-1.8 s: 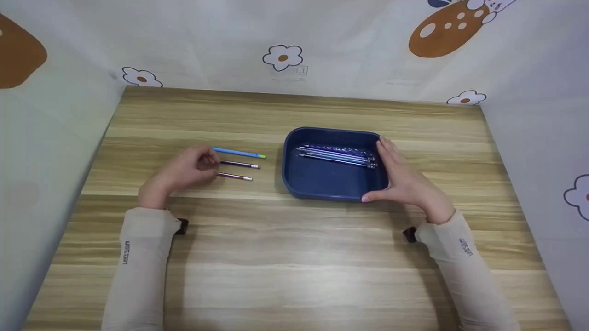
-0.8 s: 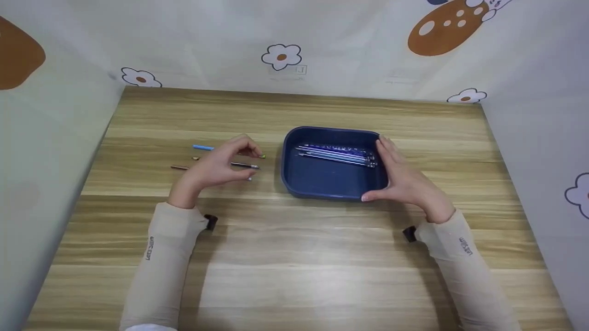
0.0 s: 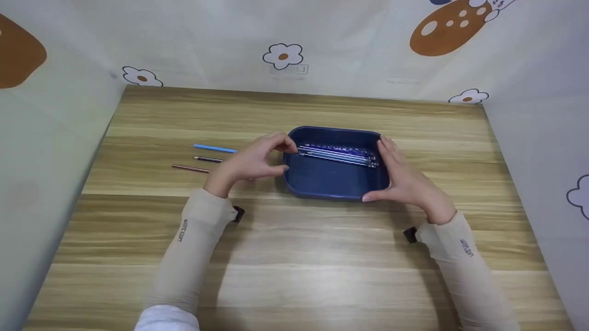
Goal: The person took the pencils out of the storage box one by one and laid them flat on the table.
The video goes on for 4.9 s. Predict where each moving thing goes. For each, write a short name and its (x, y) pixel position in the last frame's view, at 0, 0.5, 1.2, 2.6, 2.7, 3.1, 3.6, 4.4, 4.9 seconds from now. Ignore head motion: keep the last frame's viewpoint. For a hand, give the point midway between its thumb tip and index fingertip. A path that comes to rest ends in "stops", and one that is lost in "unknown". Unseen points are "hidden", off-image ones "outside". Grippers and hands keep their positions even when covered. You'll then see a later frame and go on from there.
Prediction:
black striped pencil: (337, 161) (337, 161) (337, 161) (339, 175) (340, 175) (344, 172) (349, 162) (299, 155) (255, 164)
left hand: (287, 163) (311, 163) (326, 166) (317, 170) (318, 170) (322, 169) (326, 163) (275, 155) (232, 165)

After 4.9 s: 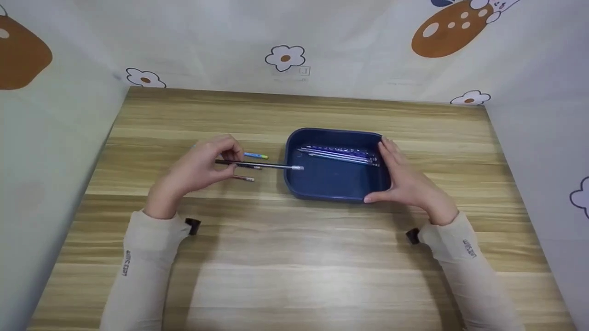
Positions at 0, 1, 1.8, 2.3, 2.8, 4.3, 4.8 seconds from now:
black striped pencil: (257, 165) (212, 189) (208, 184) stops
left hand: (234, 166) (191, 193) (187, 189) (190, 184) (197, 177) (245, 163) (274, 165)

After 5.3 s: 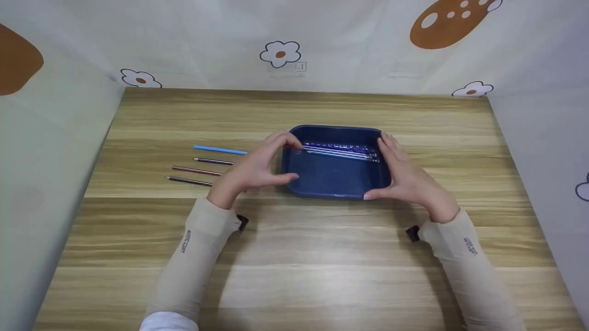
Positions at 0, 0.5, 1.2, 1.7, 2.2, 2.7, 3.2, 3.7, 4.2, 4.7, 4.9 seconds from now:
light blue striped pencil: (342, 155) (342, 155) (342, 155) (342, 155) (341, 159) (339, 166) (347, 163) (337, 161) (318, 163) (295, 170) (281, 173)
left hand: (295, 165) (313, 163) (327, 162) (325, 163) (321, 164) (316, 167) (322, 164) (309, 163) (290, 167) (266, 172) (252, 176)

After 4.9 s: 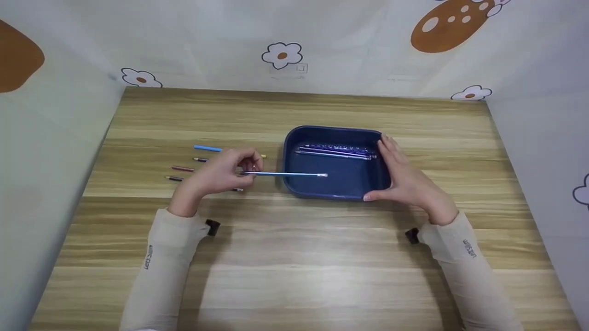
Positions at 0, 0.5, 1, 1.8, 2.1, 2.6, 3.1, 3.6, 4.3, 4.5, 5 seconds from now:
light blue striped pencil: (282, 174) (244, 187) (217, 196) (203, 198) (202, 195) (204, 194) (212, 197) stops
left hand: (253, 177) (217, 188) (192, 200) (180, 202) (178, 197) (177, 195) (182, 195) (195, 187) (225, 180) (234, 180) (261, 175)

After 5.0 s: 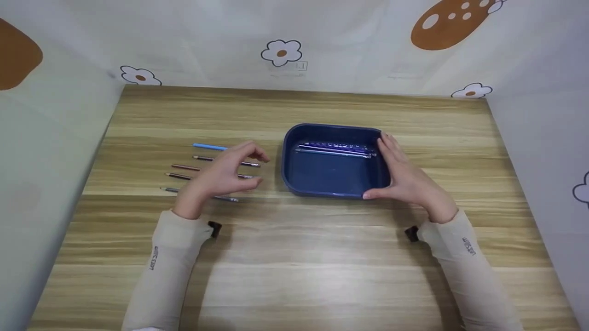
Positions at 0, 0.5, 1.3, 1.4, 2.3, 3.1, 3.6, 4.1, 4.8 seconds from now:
light blue striped pencil: (333, 153) (333, 153) (333, 153) (333, 153) (333, 153) (335, 159) (334, 165) (339, 167) (344, 164)
left hand: (261, 173) (289, 169) (321, 168) (322, 167) (322, 163) (317, 160) (316, 163) (319, 167) (318, 162)

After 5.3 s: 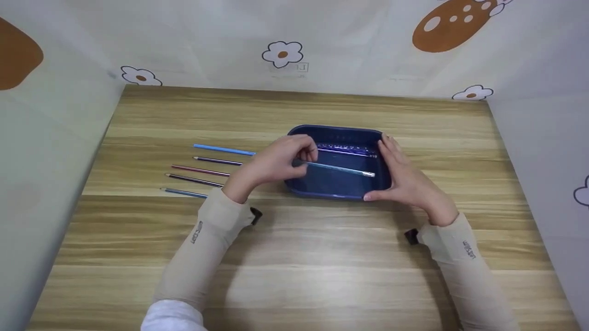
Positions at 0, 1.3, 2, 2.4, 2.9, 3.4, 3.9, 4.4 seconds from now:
light blue striped pencil: (333, 167) (242, 180) (210, 208) (203, 214) (198, 211) (195, 207) stops
left hand: (305, 165) (220, 183) (191, 211) (184, 217) (179, 214) (175, 209) (181, 207) (195, 199)

